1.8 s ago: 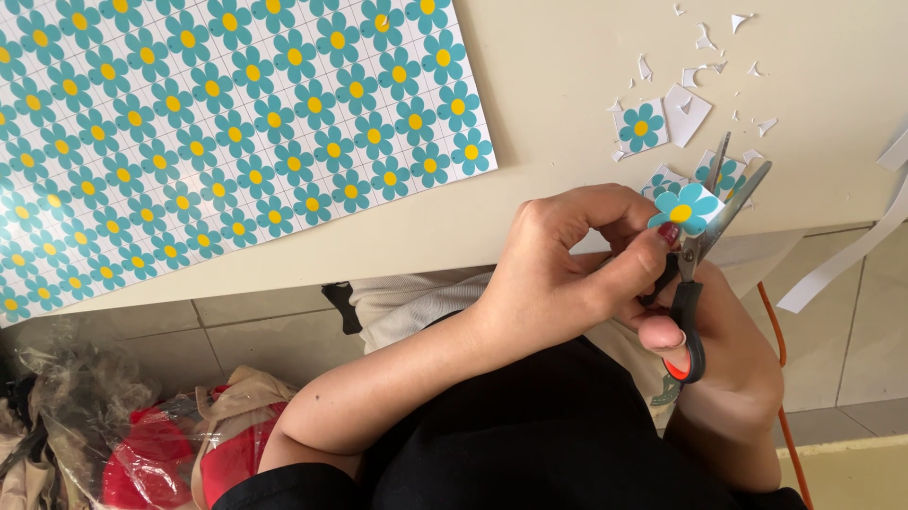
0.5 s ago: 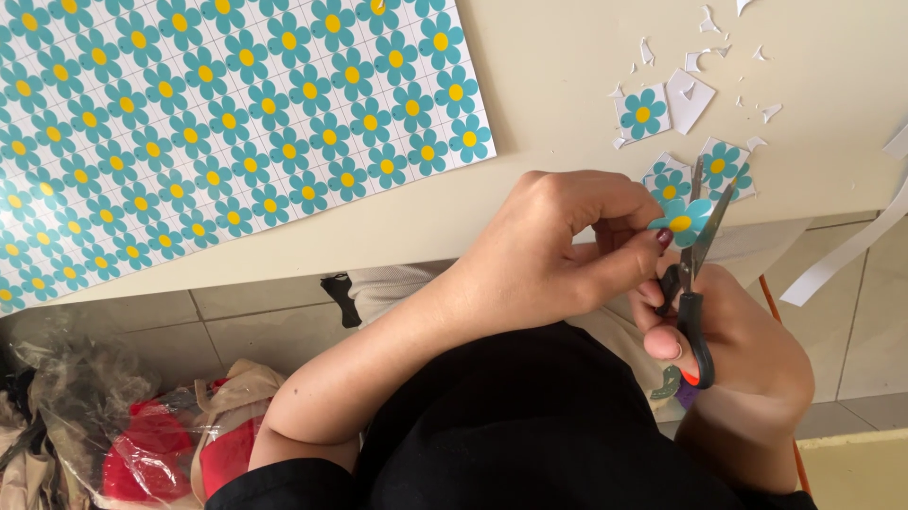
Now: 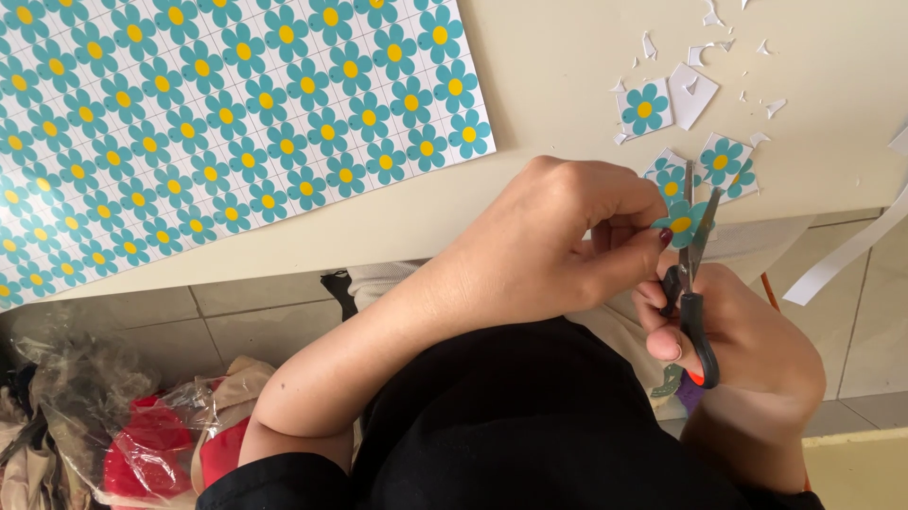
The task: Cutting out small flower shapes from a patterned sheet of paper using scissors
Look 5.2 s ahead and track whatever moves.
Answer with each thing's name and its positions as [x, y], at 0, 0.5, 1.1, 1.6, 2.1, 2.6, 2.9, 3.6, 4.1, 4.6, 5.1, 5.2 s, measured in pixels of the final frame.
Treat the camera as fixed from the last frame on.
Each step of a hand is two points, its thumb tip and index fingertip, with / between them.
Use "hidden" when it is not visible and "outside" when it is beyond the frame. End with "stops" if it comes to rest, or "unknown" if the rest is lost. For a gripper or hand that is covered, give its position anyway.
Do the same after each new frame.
black and orange scissors: [687, 265] [685, 266] [682, 268] [678, 269] [675, 268] [684, 271] [685, 273] [839, 222] [869, 143] [900, 159] [775, 211] [737, 220]
teal paper flower cutout: [682, 224] [682, 225] [676, 229] [672, 231] [673, 231] [680, 233] [682, 235] [696, 171] [674, 189] [676, 169] [705, 192] [707, 185]
left hand: [645, 241]/[616, 254] [647, 231]/[621, 259] [636, 240]/[609, 263] [630, 238]/[602, 261] [627, 238]/[605, 258] [657, 246]/[641, 268] [667, 254]/[642, 276] [673, 194]/[663, 228] [661, 221]/[670, 202] [661, 176]/[660, 150] [670, 201]/[664, 182] [680, 201]/[662, 185]
right hand: [653, 338]/[681, 328] [644, 338]/[682, 329] [661, 343]/[679, 329] [659, 343]/[670, 332] [639, 346]/[666, 323] [658, 345]/[672, 329] [649, 347]/[668, 327] [732, 262]/[699, 229] [703, 179]/[702, 189] [718, 185]/[726, 189] [650, 231]/[671, 203] [636, 246]/[655, 206]

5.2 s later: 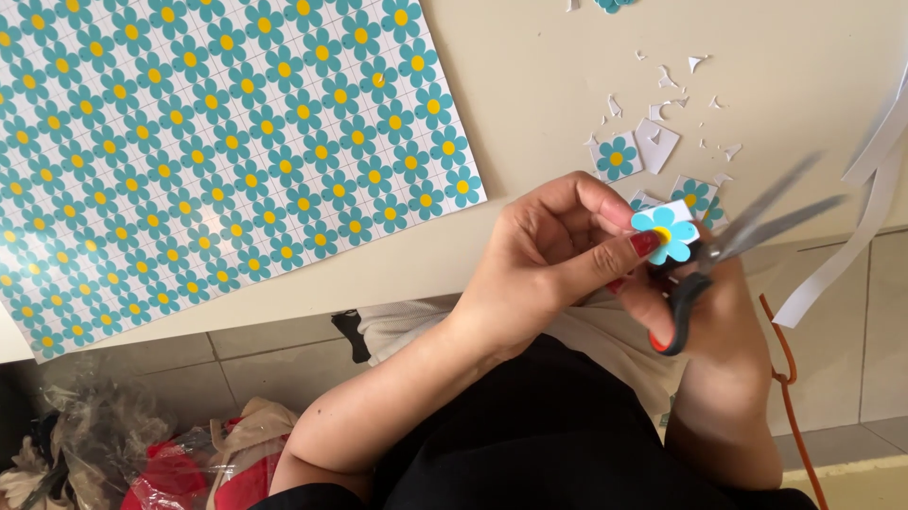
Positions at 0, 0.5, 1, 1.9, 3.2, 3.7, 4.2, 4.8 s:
black and orange scissors: [709, 255] [662, 253] [654, 257] [789, 222] [648, 282] [643, 282] [646, 270] [648, 264]
teal paper flower cutout: [663, 234] [639, 221] [631, 223] [627, 254] [636, 211] [641, 233] [645, 223] [651, 218]
left hand: [642, 248]/[625, 234] [626, 227]/[625, 167] [624, 237]/[634, 203] [603, 252]/[627, 181] [597, 239]/[550, 178] [610, 256]/[567, 195] [605, 245]/[584, 193] [610, 248]/[625, 252]
right hand: [621, 282]/[636, 245] [599, 293]/[630, 305] [604, 288]/[626, 293] [654, 255]/[661, 264] [633, 362]/[622, 333] [611, 354]/[638, 344] [607, 336]/[635, 322] [607, 329]/[636, 328]

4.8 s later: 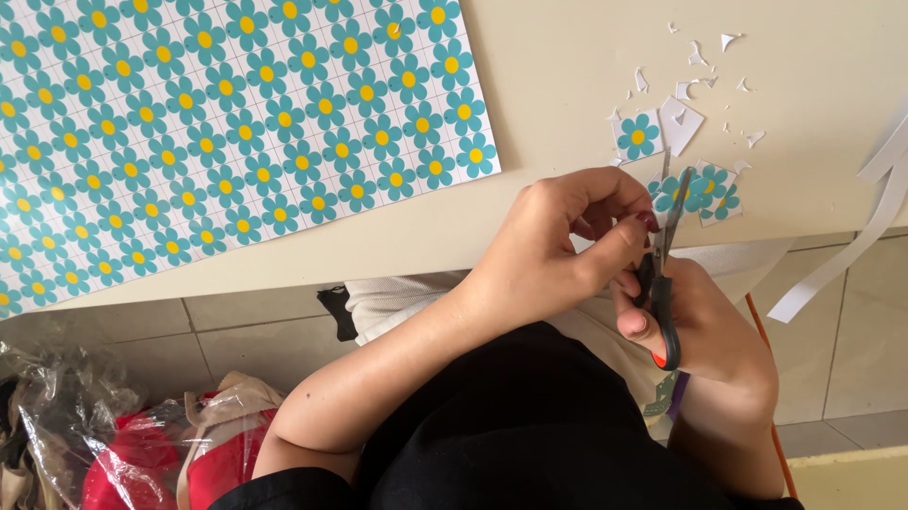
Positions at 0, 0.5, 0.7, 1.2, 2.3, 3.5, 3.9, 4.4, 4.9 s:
black and orange scissors: [660, 249] [657, 253] [657, 254] [661, 257] [664, 255] [670, 263] [675, 263] [682, 265] [685, 269]
teal paper flower cutout: [678, 197] [679, 200] [681, 200] [684, 204] [687, 209] [689, 215] [692, 213] [698, 214] [701, 219]
left hand: [632, 227]/[647, 232] [635, 224]/[644, 235] [637, 222]/[645, 237] [647, 227]/[650, 245] [646, 227]/[651, 223] [648, 223]/[648, 237] [652, 226]/[651, 236] [664, 225]/[654, 246] [662, 233]/[657, 248]
right hand: [614, 313]/[641, 315] [613, 315]/[640, 312] [612, 314]/[640, 315] [616, 318]/[646, 329] [624, 322]/[652, 326] [623, 329]/[653, 339] [637, 340]/[658, 339] [637, 339]/[667, 345] [646, 336]/[661, 339]

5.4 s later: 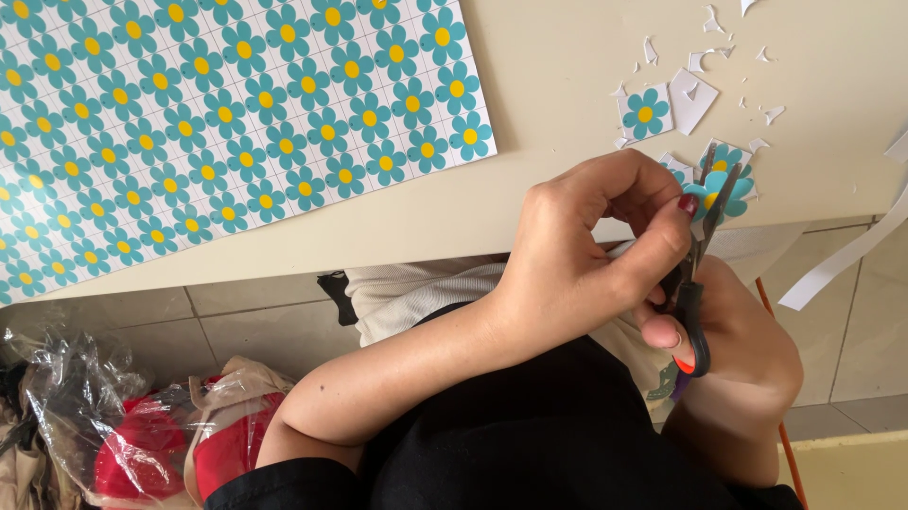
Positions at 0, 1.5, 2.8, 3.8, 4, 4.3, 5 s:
black and orange scissors: [694, 252] [691, 246] outside [906, 250] outside outside [889, 194]
teal paper flower cutout: [715, 197] [717, 170] [727, 206] [885, 169] [811, 172] [728, 199] [666, 186]
small white paper scrap: hidden hidden [708, 239] [620, 139] [604, 122] stops
left hand: [675, 211]/[665, 230] [676, 187]/[670, 195] [690, 229]/[698, 225] [607, 192]/[622, 191] [616, 165]/[598, 182] [671, 189]/[668, 173] [663, 181]/[669, 163]
right hand: [640, 326]/[671, 326] [640, 324]/[670, 331] [746, 184]/[827, 173] [905, 175]/[907, 155] [831, 157]/[879, 184] [744, 183]/[844, 168] [686, 202]/[752, 189]

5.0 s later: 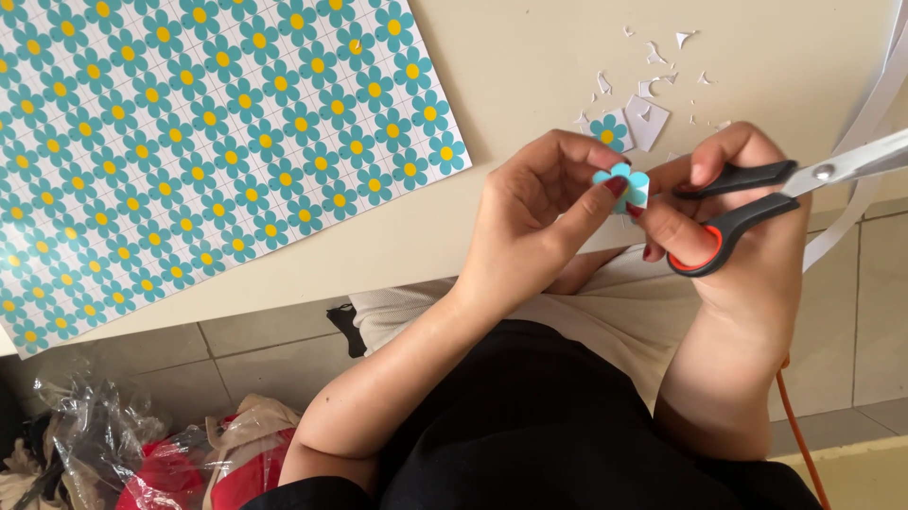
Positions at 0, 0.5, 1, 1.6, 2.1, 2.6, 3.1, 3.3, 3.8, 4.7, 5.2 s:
black and orange scissors: [814, 176] [693, 217] [649, 230] [655, 236] [655, 237] [659, 242] [668, 242] stops
teal paper flower cutout: [621, 188] [635, 193] [634, 197] [637, 207] [638, 208] [642, 214] [649, 220] stops
left hand: [614, 184]/[617, 167] [624, 191]/[625, 142] [622, 203]/[603, 199] [629, 209]/[611, 208] [630, 216]/[605, 210] [632, 220]/[610, 217] [636, 224]/[618, 225] stops
right hand: [644, 201]/[699, 184] [645, 278]/[648, 296] [652, 309]/[639, 294] [661, 305]/[652, 298] [657, 310]/[655, 291] [649, 311]/[653, 301] [641, 303]/[659, 303] [646, 311]/[638, 310] [646, 302]/[633, 300] [644, 295]/[626, 306] [652, 316]/[651, 314]

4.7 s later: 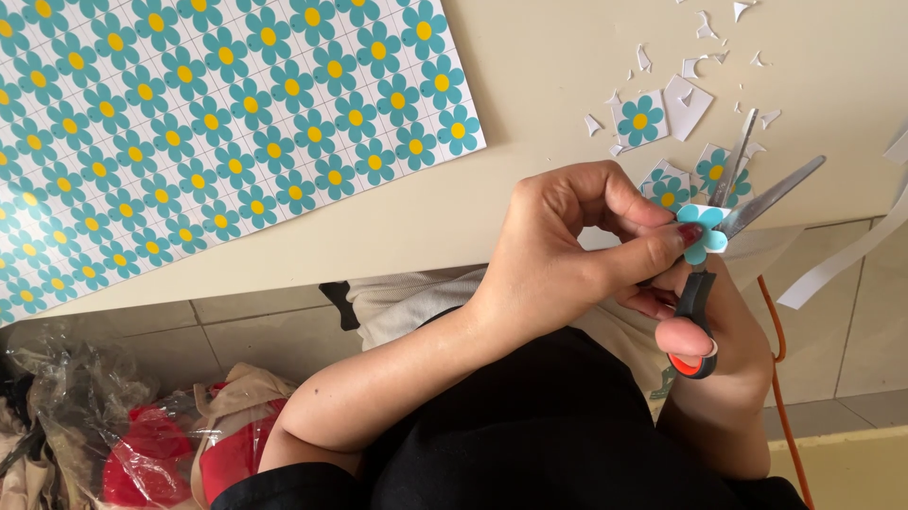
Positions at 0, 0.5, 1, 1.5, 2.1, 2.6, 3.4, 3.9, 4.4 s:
black and orange scissors: [708, 245] [706, 251] [704, 256] [702, 266] [698, 273] [695, 273] [688, 253] [683, 257] [690, 261]
teal paper flower cutout: [698, 231] [694, 237] [691, 241] [688, 248] [679, 253] [673, 251] [672, 213] [666, 216] [674, 219]
left hand: [680, 237]/[661, 240] [681, 241]/[657, 241] [677, 245]/[659, 246] [688, 253]/[654, 252] [679, 254]/[655, 253] [660, 250]/[652, 249] [678, 227]/[657, 252] [670, 227]/[629, 266] [677, 230]/[639, 273]
right hand: [673, 310]/[644, 311] [687, 340]/[672, 324] [690, 343]/[689, 323] [693, 351]/[686, 322] [672, 349]/[673, 323] [667, 351]/[673, 318] [661, 324]/[657, 323] [649, 334]/[654, 328] [663, 333]/[652, 329]

